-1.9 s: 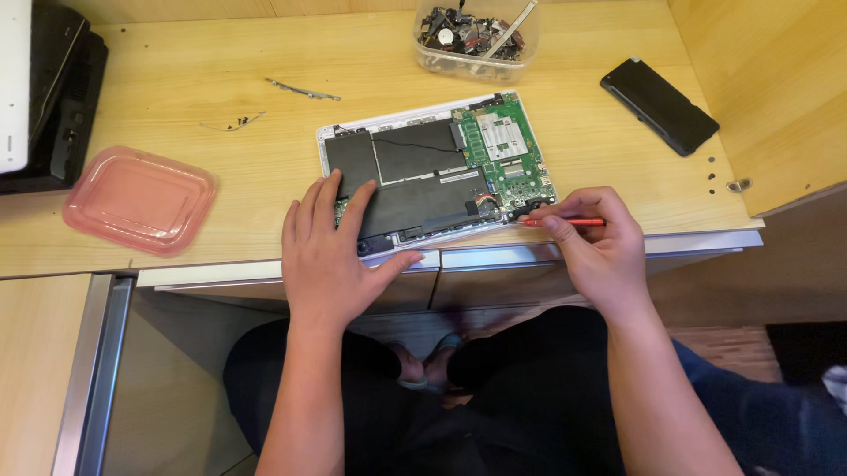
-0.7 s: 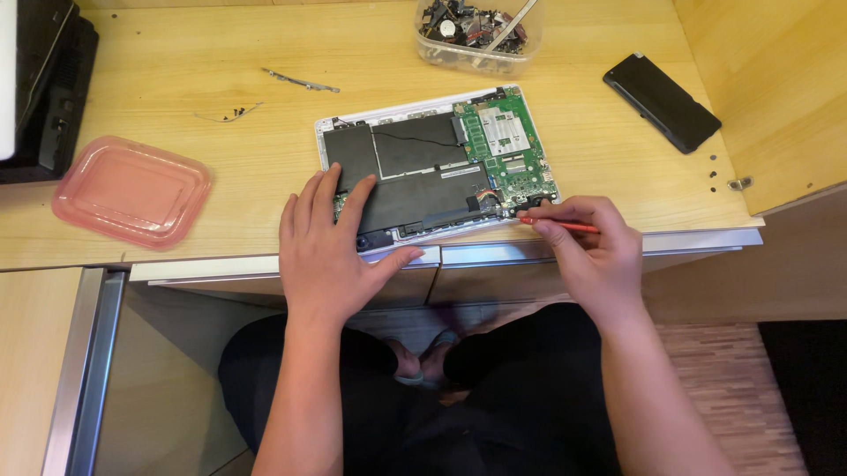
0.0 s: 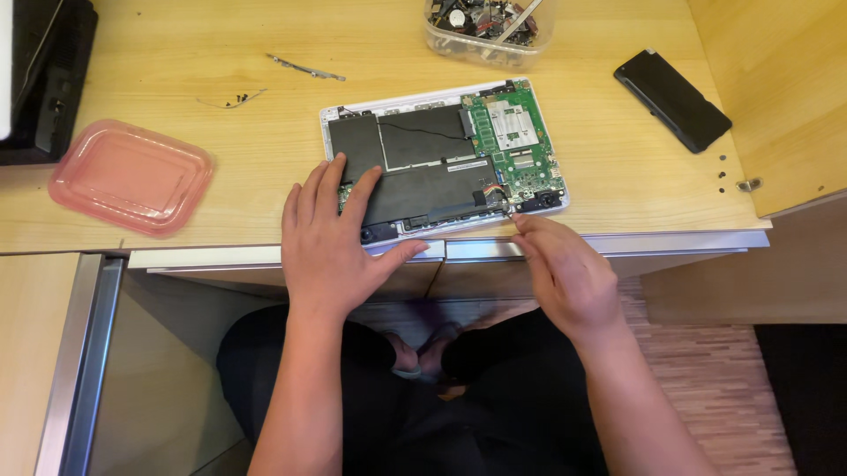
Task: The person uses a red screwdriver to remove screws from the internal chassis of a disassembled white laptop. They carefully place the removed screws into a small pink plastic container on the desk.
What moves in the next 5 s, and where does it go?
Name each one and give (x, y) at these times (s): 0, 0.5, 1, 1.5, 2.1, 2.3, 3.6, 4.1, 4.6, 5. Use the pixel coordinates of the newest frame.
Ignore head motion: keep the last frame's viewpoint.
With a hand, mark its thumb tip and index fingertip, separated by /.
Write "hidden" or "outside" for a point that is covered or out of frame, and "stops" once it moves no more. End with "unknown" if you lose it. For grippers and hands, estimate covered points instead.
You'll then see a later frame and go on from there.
red screwdriver: (520, 225) (568, 227) (576, 192) (534, 161) (533, 166) (530, 169) (544, 173) (546, 174) (549, 173) (555, 166)
right hand: (519, 242)/(523, 237) (543, 226)/(567, 210) (550, 202)/(576, 172) (519, 171)/(524, 144) (516, 176)/(525, 153) (514, 182)/(520, 157) (527, 185)/(536, 158) (530, 183)/(539, 157) (533, 181)/(542, 154) (533, 173)/(551, 147)

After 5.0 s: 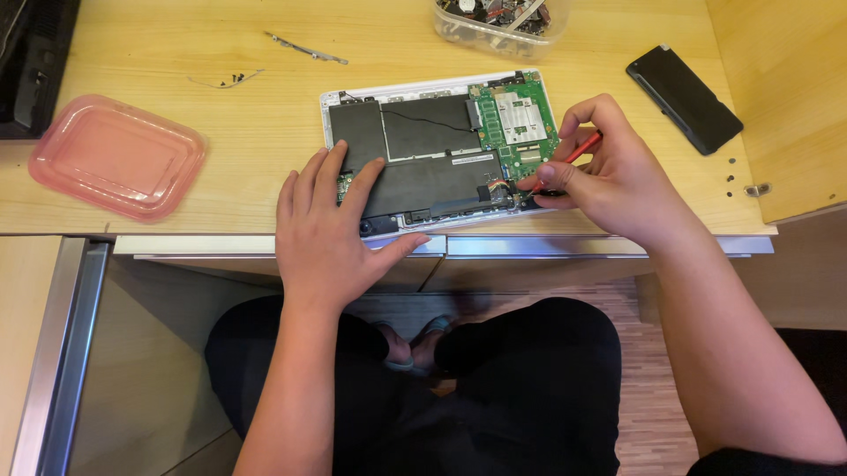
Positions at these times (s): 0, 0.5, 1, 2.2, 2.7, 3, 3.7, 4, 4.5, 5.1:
red screwdriver: (566, 161) (565, 164) (569, 163) (569, 206) (576, 201) (570, 204) (544, 218) (573, 226) stops
right hand: (543, 168)/(563, 141) (544, 170)/(557, 141) (543, 170)/(562, 144) (549, 208)/(572, 194) (554, 199)/(579, 192) (551, 206)/(572, 190) (538, 228)/(559, 234) (556, 220)/(569, 229) (557, 213)/(585, 210) (555, 213)/(585, 215)

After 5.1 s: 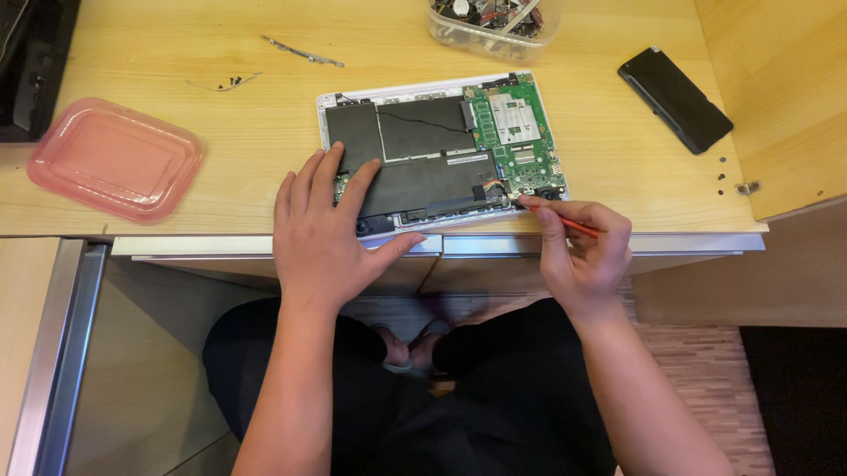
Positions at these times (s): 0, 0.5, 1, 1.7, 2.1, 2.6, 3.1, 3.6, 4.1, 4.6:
red screwdriver: (566, 222) (647, 183) (651, 196) (623, 218) (638, 239) (609, 236) (584, 233) (577, 218) (534, 150) (645, 203)
tiny black screw: hidden hidden hidden hidden hidden hidden hidden (528, 219) (485, 162) (504, 158)
left hand: (420, 232)/(375, 164) (473, 215)/(478, 207) (507, 204)/(511, 208) (455, 277)/(438, 272) (442, 289)/(448, 268) (315, 303)/(310, 284) (267, 302)/(256, 283) (254, 157)/(239, 142) (293, 170)/(281, 152) (285, 167)/(282, 153)
right hand: (544, 214)/(572, 215) (643, 160)/(682, 172) (644, 172)/(682, 180) (610, 198)/(656, 197) (618, 213)/(618, 211) (547, 232)/(538, 221) (550, 230)/(550, 234) (535, 220)/(543, 217) (497, 170)/(493, 154) (687, 83)/(653, 94)

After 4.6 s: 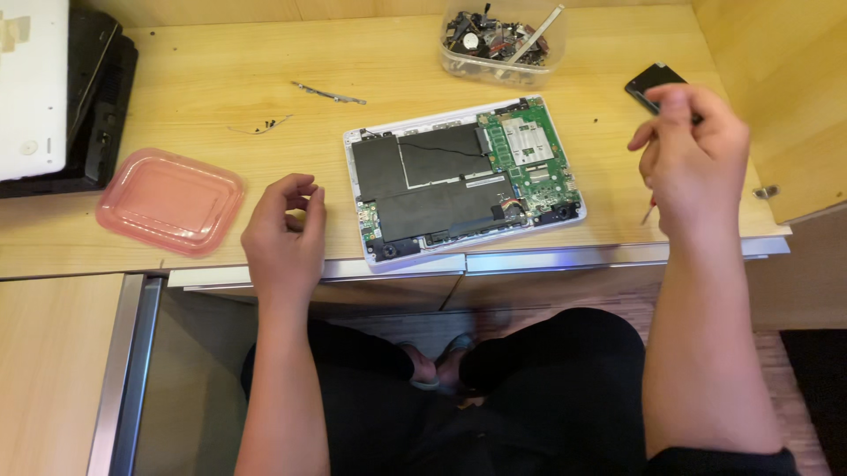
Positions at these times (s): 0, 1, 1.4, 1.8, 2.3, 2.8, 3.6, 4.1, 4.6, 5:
red screwdriver: (654, 198) (614, 359) (628, 360) (617, 364) (618, 343) (613, 320) (607, 317) (577, 191) (544, 184) (540, 187)
tiny black screw: (526, 157) (585, 120) stops
left hand: (314, 195)/(311, 183) (516, 396)/(475, 358) (524, 391)/(490, 358) (513, 378)/(515, 361) (531, 379)/(524, 362) (527, 376)/(530, 363) (530, 368)/(528, 354) (368, 219)/(336, 186) (410, 247)/(384, 195) (410, 248)/(383, 194)
right hand: (676, 87)/(646, 100) (568, 372)/(655, 335) (582, 369)/(667, 336) (558, 373)/(648, 344) (541, 380)/(654, 302) (558, 349)/(640, 272) (558, 346)/(639, 265) (535, 223)/(588, 145) (522, 217)/(543, 142) (519, 219)/(538, 147)

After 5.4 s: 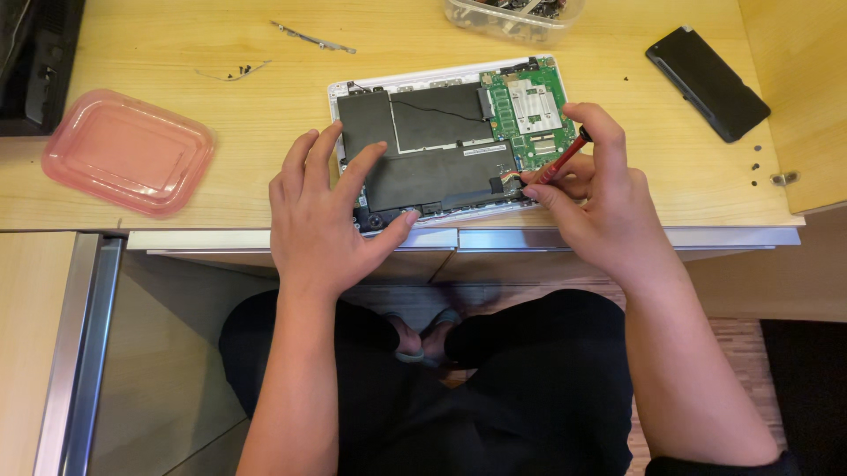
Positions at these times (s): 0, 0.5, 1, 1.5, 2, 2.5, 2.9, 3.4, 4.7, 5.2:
red screwdriver: (560, 161) (566, 168) (550, 169) (559, 172) (563, 177) (548, 183) (543, 184) (557, 170) (581, 139) (577, 159)
left hand: (411, 212)/(384, 150) (411, 212)/(382, 149) (410, 211)/(383, 149) (425, 228)/(412, 162) (500, 248)/(513, 193) (498, 248)/(514, 189) (498, 250)/(512, 192) (502, 246)/(514, 188) stops
right hand: (533, 192)/(563, 117) (533, 186)/(558, 159) (539, 184)/(521, 150) (537, 187)/(557, 166) (543, 201)/(564, 164) (554, 185)/(537, 185) (553, 186)/(539, 188) (551, 181)/(545, 183) (556, 147)/(556, 143) (555, 165)/(556, 163)

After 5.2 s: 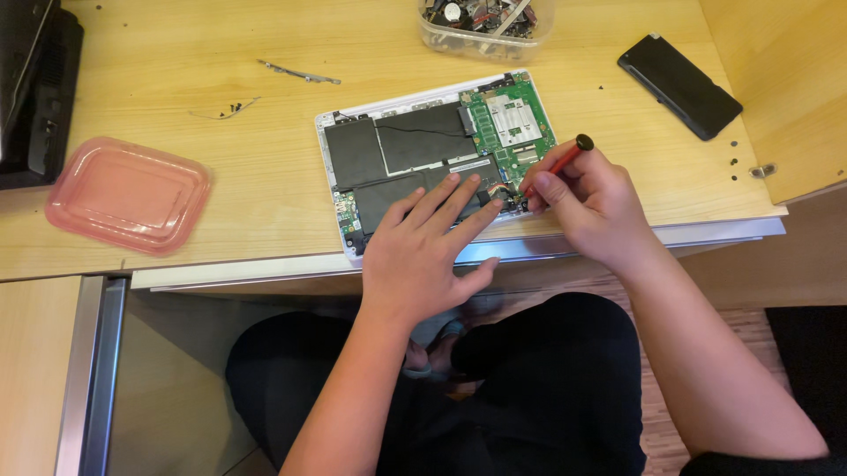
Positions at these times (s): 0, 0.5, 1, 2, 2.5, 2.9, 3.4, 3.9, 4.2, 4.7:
red screwdriver: (556, 167) (529, 196) (530, 189) (629, 145) (639, 153) (630, 154) (573, 134) (492, 173) (507, 118) (629, 145)
opened white laptop: (439, 164) (439, 164) (439, 164) (439, 164) (439, 164) (460, 169) (437, 193) (416, 202) (406, 181) (403, 182)
left hand: (493, 255)/(502, 204) (492, 255)/(499, 204) (491, 258)/(497, 203) (240, 94)/(236, 103) (207, 66)/(203, 72) (346, 119)/(361, 107) (315, 202)/(326, 189) (331, 270)/(338, 248) (351, 259)/(355, 252) (287, 301)/(280, 302)
right hand: (536, 175)/(537, 173) (528, 201)/(518, 199) (523, 199)/(544, 199) (616, 128)/(616, 134) (616, 135)/(640, 144) (609, 139)/(634, 144) (558, 110)/(578, 125) (474, 161)/(487, 171) (483, 105)/(506, 112) (614, 129)/(641, 139)

